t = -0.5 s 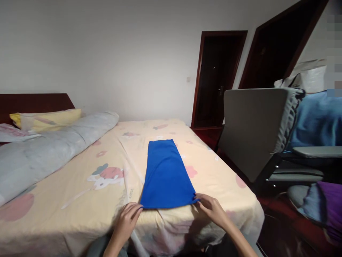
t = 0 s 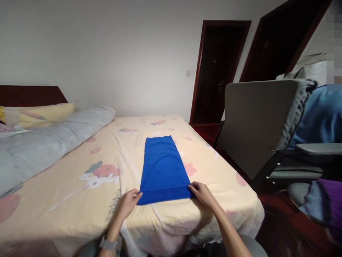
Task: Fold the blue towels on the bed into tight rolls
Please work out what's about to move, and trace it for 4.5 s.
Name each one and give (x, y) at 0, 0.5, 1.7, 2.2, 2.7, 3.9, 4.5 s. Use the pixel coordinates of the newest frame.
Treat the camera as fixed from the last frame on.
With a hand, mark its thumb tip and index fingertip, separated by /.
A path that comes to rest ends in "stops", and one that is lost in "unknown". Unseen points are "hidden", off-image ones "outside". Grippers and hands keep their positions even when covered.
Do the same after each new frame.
left hand: (143, 190)/(141, 196) (142, 190)/(140, 195) (141, 192)/(140, 192) (153, 205)/(158, 192) (149, 208)/(155, 194) (140, 212)/(150, 205) unknown
right hand: (189, 183)/(190, 190) (192, 187)/(193, 192) (194, 187)/(196, 191) (186, 198)/(182, 190) (191, 202)/(185, 194) (199, 203)/(189, 200) (193, 187)/(190, 187)

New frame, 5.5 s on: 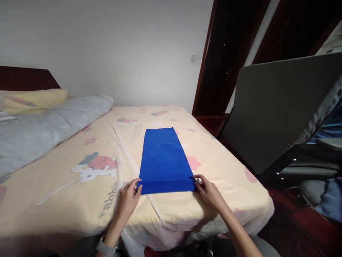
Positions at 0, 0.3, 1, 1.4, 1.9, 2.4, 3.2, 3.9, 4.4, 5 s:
left hand: (140, 185)/(141, 181) (140, 187)/(141, 183) (140, 187)/(141, 182) (139, 186)/(137, 187) (139, 184)/(138, 188) (140, 184)/(138, 184) (164, 206)/(169, 191) (138, 201)/(148, 194) (142, 177)/(141, 179) (146, 176)/(141, 180)
right hand: (197, 181)/(193, 178) (197, 183)/(194, 178) (196, 181)/(194, 177) (197, 182)/(197, 176) (194, 179)/(195, 174) (198, 179)/(199, 174) (180, 199)/(174, 184) (201, 196)/(190, 186) (195, 171)/(192, 170) (191, 174)/(192, 173)

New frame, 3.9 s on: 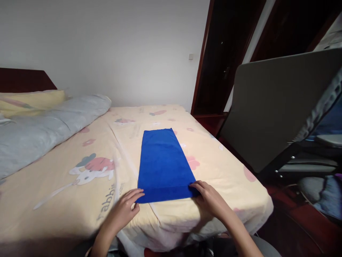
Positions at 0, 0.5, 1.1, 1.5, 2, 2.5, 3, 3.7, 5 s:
blue towel: (164, 166) (163, 159) (162, 159) (163, 159) (163, 159) (162, 166) (162, 166) (161, 159) (161, 159)
left hand: (136, 203)/(146, 195) (140, 179)/(139, 180) (144, 177)/(139, 181) (143, 176)/(138, 179) (141, 176)/(137, 177) (138, 189)/(134, 192) (138, 193)/(141, 192) (137, 181)/(137, 178) (139, 175)/(135, 177)
right hand: (200, 196)/(189, 186) (193, 171)/(190, 170) (190, 174)/(190, 172) (193, 172)/(190, 172) (192, 171)/(191, 168) (194, 183)/(194, 185) (195, 187)/(190, 185) (191, 173)/(189, 170) (191, 170)/(191, 166)

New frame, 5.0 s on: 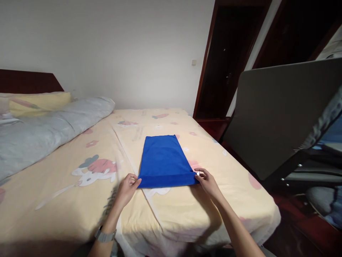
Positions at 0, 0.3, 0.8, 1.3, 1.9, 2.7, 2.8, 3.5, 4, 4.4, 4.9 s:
blue towel: (165, 163) (165, 170) (166, 172) (165, 171) (163, 164) (164, 164) (164, 164) (165, 168) (165, 167) (165, 167) (166, 170)
left hand: (142, 178)/(137, 180) (140, 189)/(136, 191) (140, 194)/(139, 196) (135, 202)/(146, 194) (140, 179)/(139, 181) (142, 177)/(139, 181) (142, 177)/(139, 181) (143, 180)/(138, 185) (143, 179)/(139, 181) (143, 179)/(141, 184) (141, 182)/(138, 184)
right hand: (195, 174)/(194, 171) (199, 184)/(196, 181) (202, 188)/(198, 185) (201, 198)/(189, 188) (192, 175)/(190, 175) (193, 174)/(192, 179) (193, 174)/(191, 179) (196, 178)/(194, 180) (195, 176)/(193, 176) (194, 176)/(193, 180) (197, 180)/(197, 181)

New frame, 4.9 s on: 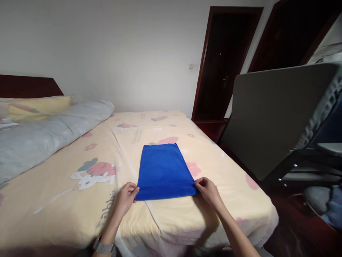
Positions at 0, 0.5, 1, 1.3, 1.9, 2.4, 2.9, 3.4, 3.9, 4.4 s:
blue towel: (164, 173) (164, 174) (164, 174) (163, 172) (163, 166) (163, 166) (163, 166) (164, 166) (165, 169) (166, 177)
left hand: (140, 185)/(137, 188) (138, 191)/(140, 192) (138, 202)/(143, 192) (135, 196)/(140, 189) (140, 179)/(139, 184) (140, 180)/(139, 184) (140, 180)/(140, 180) (145, 176)/(141, 183) (140, 177)/(136, 180) (141, 189)/(139, 189)
right hand: (196, 182)/(196, 184) (199, 186)/(195, 187) (199, 198)/(188, 184) (197, 190)/(189, 182) (190, 175)/(189, 175) (189, 175)/(189, 178) (190, 172)/(189, 177) (191, 172)/(189, 174) (193, 175)/(191, 174) (197, 184)/(195, 182)

